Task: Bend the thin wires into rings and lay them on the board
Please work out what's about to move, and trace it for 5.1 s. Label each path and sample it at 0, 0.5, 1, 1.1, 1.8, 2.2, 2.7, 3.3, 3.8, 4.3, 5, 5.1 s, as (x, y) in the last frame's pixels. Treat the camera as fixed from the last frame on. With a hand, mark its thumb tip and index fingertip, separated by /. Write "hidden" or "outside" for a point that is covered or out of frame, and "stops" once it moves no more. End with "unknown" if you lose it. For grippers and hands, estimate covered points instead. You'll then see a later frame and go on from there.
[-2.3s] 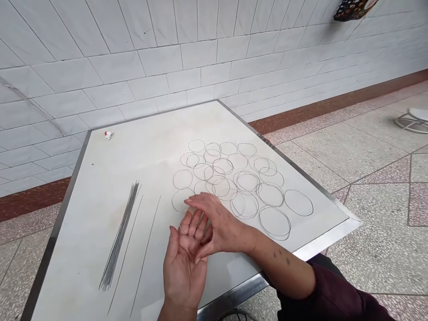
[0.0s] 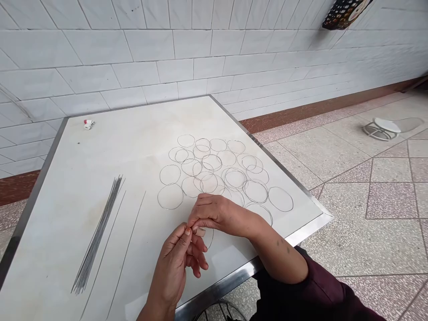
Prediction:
thin wire ring: (200, 234) (200, 232) (199, 233) (201, 231) (195, 228) (194, 229) (197, 236) (205, 236) (207, 238) (209, 239) (205, 238) (205, 238)
left hand: (194, 226)/(202, 236) (198, 229)/(205, 243) (196, 228)/(203, 245) (193, 227)/(201, 240) (180, 224)/(191, 228) (179, 223)/(182, 231) (187, 225)/(189, 231) (195, 228)/(201, 236) (199, 230)/(205, 237) (200, 231)/(209, 237) (198, 230)/(198, 240) (199, 231)/(199, 242)
right hand: (193, 229)/(187, 229) (197, 230)/(194, 232) (196, 231)/(196, 231) (196, 227)/(197, 226) (200, 208)/(197, 211) (196, 210)/(195, 213) (192, 222)/(190, 225) (198, 225)/(195, 229) (201, 228)/(200, 230) (203, 230)/(202, 235) (200, 227)/(196, 230) (200, 228)/(197, 231)

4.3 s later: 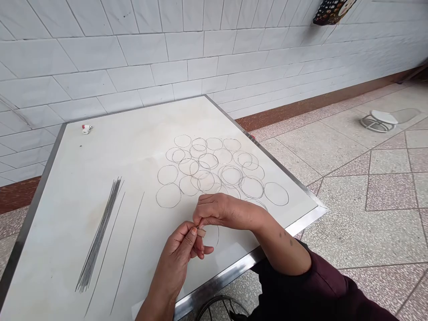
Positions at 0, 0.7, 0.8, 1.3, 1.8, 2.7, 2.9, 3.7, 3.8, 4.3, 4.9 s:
thin wire ring: (205, 235) (201, 234) (201, 234) (203, 231) (203, 232) (195, 225) (197, 229) (203, 236) (203, 237) (200, 230) (196, 227)
left hand: (196, 227)/(205, 233) (194, 226)/(195, 236) (195, 228)/(196, 237) (193, 226)/(199, 233) (194, 227)/(195, 239) (180, 222)/(182, 232) (182, 223)/(187, 234) (190, 225)/(194, 236) (191, 225)/(195, 236) (184, 222)/(190, 226) (182, 222)/(186, 227)
right hand: (199, 226)/(198, 231) (196, 223)/(192, 227) (196, 224)/(193, 228) (195, 224)/(195, 228) (197, 225)/(194, 229) (193, 214)/(185, 210) (188, 220)/(189, 219) (191, 225)/(193, 227) (190, 226)/(193, 228) (191, 203)/(191, 211) (191, 214)/(191, 216)

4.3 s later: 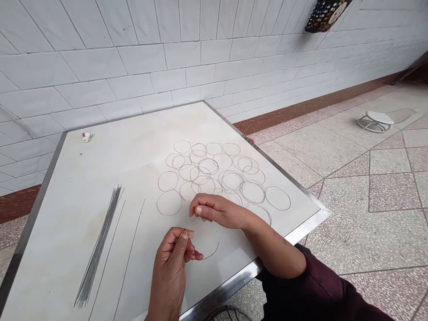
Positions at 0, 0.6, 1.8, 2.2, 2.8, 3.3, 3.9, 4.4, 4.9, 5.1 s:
thin wire ring: (202, 238) (198, 236) (194, 225) (209, 166) (213, 149) stops
thin metal wire: (129, 258) (129, 258) (129, 258) (129, 258) (129, 258) (129, 258) (129, 258) (115, 289) outside outside
left hand: (186, 230)/(192, 235) (184, 231)/(188, 235) (169, 228)/(180, 221) (174, 229)/(180, 224) (179, 232)/(185, 225) (186, 238)/(192, 234) outside outside unknown
right hand: (193, 211)/(193, 219) (192, 222)/(192, 224) (193, 210)/(192, 213) (218, 157)/(219, 162) (217, 143)/(218, 143) (198, 183)/(196, 186) (126, 256)/(122, 261) (135, 259)/(129, 273) (162, 310)/(163, 297) (189, 309)/(189, 296)

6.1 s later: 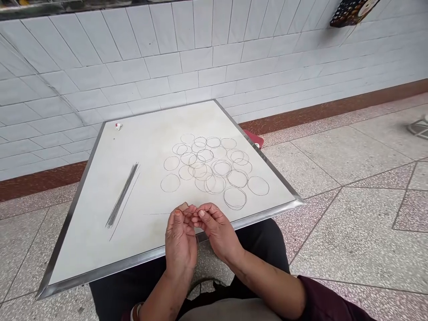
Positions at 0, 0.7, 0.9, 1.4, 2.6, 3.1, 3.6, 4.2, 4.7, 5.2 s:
thin metal wire: (186, 214) (149, 241) (154, 244) (167, 230) (179, 174) (178, 178) (178, 178) (181, 179) stops
left hand: (179, 209)/(185, 206) (157, 223)/(163, 219) (158, 226)/(165, 220) (160, 213)/(167, 205) (174, 176)/(181, 183) (174, 179)/(182, 185) (176, 179)/(181, 188) (177, 182)/(183, 189) (179, 185)/(185, 193) (180, 189)/(185, 197)
right hand: (201, 211)/(200, 213) (198, 219)/(196, 218) (202, 216)/(198, 209) (195, 205)/(185, 198) (190, 183)/(178, 168) (191, 189)/(175, 178) (190, 193)/(172, 181) (188, 185)/(181, 185) (189, 190)/(180, 188) (189, 192)/(177, 190)

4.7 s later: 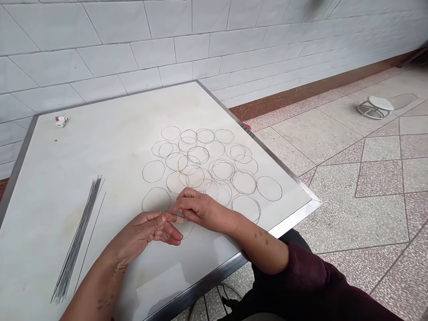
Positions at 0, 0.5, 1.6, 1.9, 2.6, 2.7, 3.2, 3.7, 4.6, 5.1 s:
right hand: (185, 213)/(171, 214) (185, 217)/(168, 219) (179, 213)/(173, 214) (180, 212)/(173, 213) (178, 211)/(172, 213) (177, 211)/(172, 212) (176, 211)/(175, 215) (176, 211)/(172, 214) (176, 209)/(171, 213) (173, 212)/(170, 216)

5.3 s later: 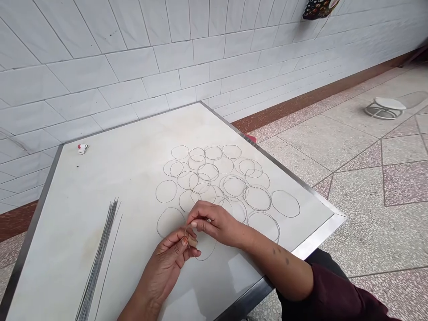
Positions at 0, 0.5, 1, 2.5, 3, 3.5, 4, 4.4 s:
thin metal wire: (200, 242) (200, 243) (191, 233) (191, 231) (191, 231) (184, 228) stops
left hand: (188, 236)/(191, 246) (189, 238)/(192, 248) (176, 233)/(177, 234) (175, 234)/(176, 236) (179, 236)/(179, 240) (170, 230)/(173, 231) (173, 230)/(174, 231) (174, 230)/(175, 235)
right hand: (191, 224)/(189, 228) (191, 227)/(189, 231) (193, 216)/(194, 219) (202, 204)/(194, 216) (203, 205)/(202, 213) (191, 246)/(184, 233) (189, 240)/(182, 238) (190, 236)/(190, 235)

